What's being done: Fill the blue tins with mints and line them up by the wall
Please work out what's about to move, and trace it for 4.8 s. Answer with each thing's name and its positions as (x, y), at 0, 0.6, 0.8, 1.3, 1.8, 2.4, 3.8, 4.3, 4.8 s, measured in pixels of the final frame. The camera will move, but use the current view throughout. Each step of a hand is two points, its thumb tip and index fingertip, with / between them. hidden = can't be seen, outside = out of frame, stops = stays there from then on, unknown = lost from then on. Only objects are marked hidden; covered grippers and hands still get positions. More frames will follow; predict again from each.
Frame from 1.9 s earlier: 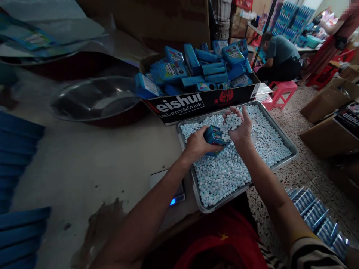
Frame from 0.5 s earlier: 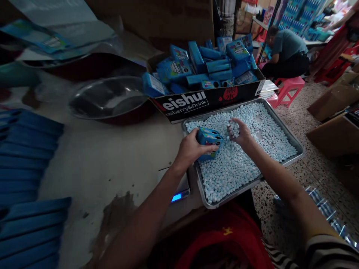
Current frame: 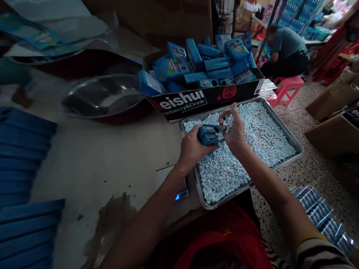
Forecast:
blue mint tin: (209, 131) (211, 129) (204, 125) (200, 135) (213, 134) (213, 132) (212, 133) (214, 138) (205, 133)
blue mint tin: (209, 139) (213, 138) (207, 134) (201, 146) (213, 143) (214, 140) (213, 141) (215, 147) (209, 143)
left hand: (219, 146)/(206, 133) (222, 145)/(208, 131) (218, 143)/(203, 128) (208, 155)/(198, 131) (219, 151)/(207, 134) (220, 148)/(209, 131) (223, 147)/(206, 140) (224, 153)/(209, 141) (217, 149)/(202, 130)
right hand: (234, 100)/(226, 113) (241, 92)/(219, 100) (244, 127)/(232, 122) (222, 150)/(222, 140) (229, 100)/(228, 110) (245, 98)/(221, 110) (224, 105)/(225, 121) (228, 101)/(224, 122) (223, 133)/(225, 123)

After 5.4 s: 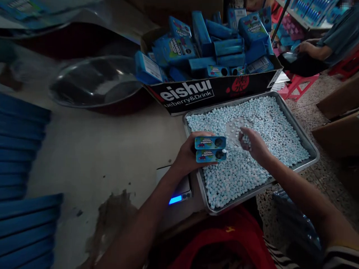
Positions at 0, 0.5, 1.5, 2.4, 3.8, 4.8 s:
blue mint tin: (210, 143) (220, 141) (220, 140) (152, 183) (119, 145) (122, 152)
blue mint tin: (211, 155) (220, 152) (227, 150) (216, 147) (172, 168) (207, 142)
left hand: (217, 165)/(210, 138) (228, 162)/(215, 143) (234, 158)/(215, 141) (161, 187)/(152, 174) (127, 149)/(110, 136) (204, 143)/(217, 143)
right hand: (238, 128)/(240, 138) (234, 105)/(233, 126) (227, 162)/(234, 145) (218, 149)/(231, 138) (220, 162)/(220, 149) (223, 129)/(214, 133)

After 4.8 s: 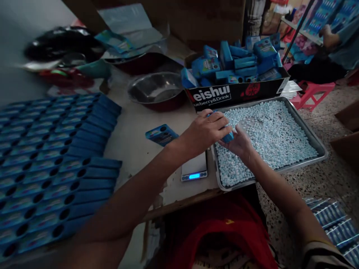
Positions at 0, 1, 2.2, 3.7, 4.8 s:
blue mint tin: (162, 135) (162, 135) (162, 135) (172, 141) (189, 156)
blue mint tin: (222, 129) (190, 147) (188, 156) (95, 155) (92, 154)
left hand: (221, 127)/(230, 129) (196, 152)/(185, 145) (153, 173)/(146, 164) (118, 154)/(107, 145) (171, 175)/(171, 149)
right hand: (235, 124)/(228, 127) (231, 125)/(233, 128) (237, 136)/(241, 135) (171, 145)/(171, 134) (234, 138)/(238, 137)

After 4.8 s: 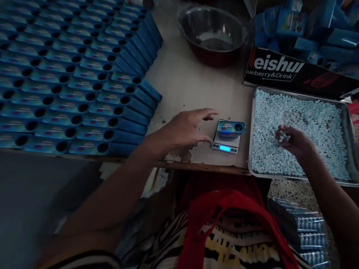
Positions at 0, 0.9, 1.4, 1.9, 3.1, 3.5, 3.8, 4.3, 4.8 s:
blue mint tin: (231, 129) (251, 122) (271, 126) (228, 127) (226, 128) (226, 128) (226, 128) (228, 128) (258, 125)
left hand: (209, 140)/(216, 114) (255, 132)/(251, 118) (272, 134)/(271, 121) (233, 133)/(226, 123) (202, 127)/(198, 115) unknown
right hand: (281, 131)/(282, 131) (308, 76)/(279, 97) (329, 88)/(301, 110) (286, 119)/(291, 120) (254, 120)/(256, 120) (241, 119)/(248, 119) (233, 123)/(241, 118) (270, 121)/(271, 122) (272, 120)/(264, 126)

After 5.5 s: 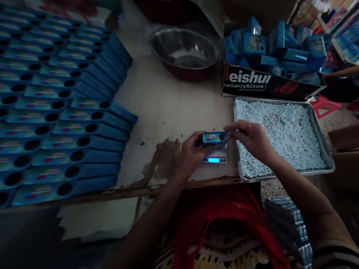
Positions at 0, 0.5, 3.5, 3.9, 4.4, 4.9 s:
blue mint tin: (215, 139) (214, 142) (110, 104) stops
blue mint tin: (229, 50) (229, 50) (236, 40) (227, 72) (229, 109) (229, 109)
blue mint tin: hidden hidden hidden (270, 64) (282, 82) (245, 119)
left hand: (218, 144)/(209, 134) (201, 145)/(192, 128) (232, 50)/(226, 35) (223, 80)/(213, 69) (238, 115)/(237, 88) (247, 128)/(240, 117)
right hand: (230, 133)/(224, 131) (225, 138)/(211, 137) unknown

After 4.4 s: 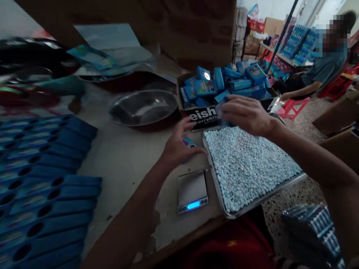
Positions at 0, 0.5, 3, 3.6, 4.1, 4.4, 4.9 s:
blue mint tin: (224, 112) (213, 149) hidden (235, 144) (233, 142) (226, 146) (230, 147)
left hand: (204, 149)/(196, 125) (216, 158)/(209, 148) unknown
right hand: (222, 116)/(217, 121) (224, 145)/(222, 143) (261, 116)/(257, 123) (271, 115)/(256, 120) (263, 124)/(252, 129) (234, 147)/(234, 132) (252, 127)/(249, 135)

